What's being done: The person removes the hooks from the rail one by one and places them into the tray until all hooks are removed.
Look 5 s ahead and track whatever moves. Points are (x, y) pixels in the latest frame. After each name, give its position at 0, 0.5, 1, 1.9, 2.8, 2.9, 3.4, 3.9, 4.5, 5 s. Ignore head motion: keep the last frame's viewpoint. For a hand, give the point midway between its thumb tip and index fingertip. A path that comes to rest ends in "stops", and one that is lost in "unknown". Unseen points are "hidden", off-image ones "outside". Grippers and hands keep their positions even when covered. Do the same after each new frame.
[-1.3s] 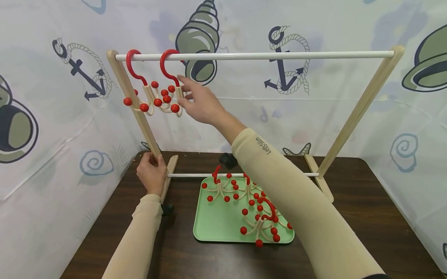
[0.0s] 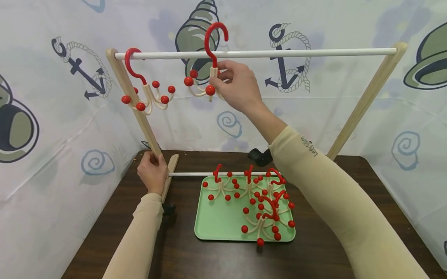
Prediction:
red and cream multi-prong hook: (214, 75) (234, 138) (225, 206) (237, 206) (234, 206) (233, 206) (230, 210) stops
right hand: (206, 76) (226, 141) (216, 202) (226, 202) (226, 205) (225, 206) (227, 200) (219, 171) (171, 110) (139, 88)

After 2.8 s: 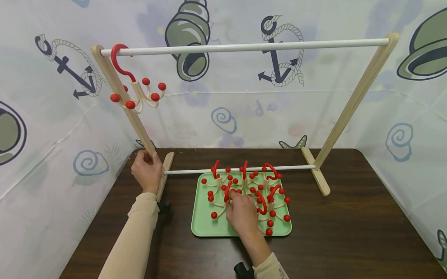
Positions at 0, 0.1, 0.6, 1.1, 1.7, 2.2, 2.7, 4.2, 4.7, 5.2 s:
red and cream multi-prong hook: (137, 88) (137, 88) (137, 88) (137, 88) (137, 88) (137, 88) (140, 88) (193, 107) (191, 180) (196, 206)
right hand: (221, 203) (221, 203) (222, 197) (212, 169) (161, 108) (127, 86) (130, 89) (180, 105) (180, 179) (188, 205)

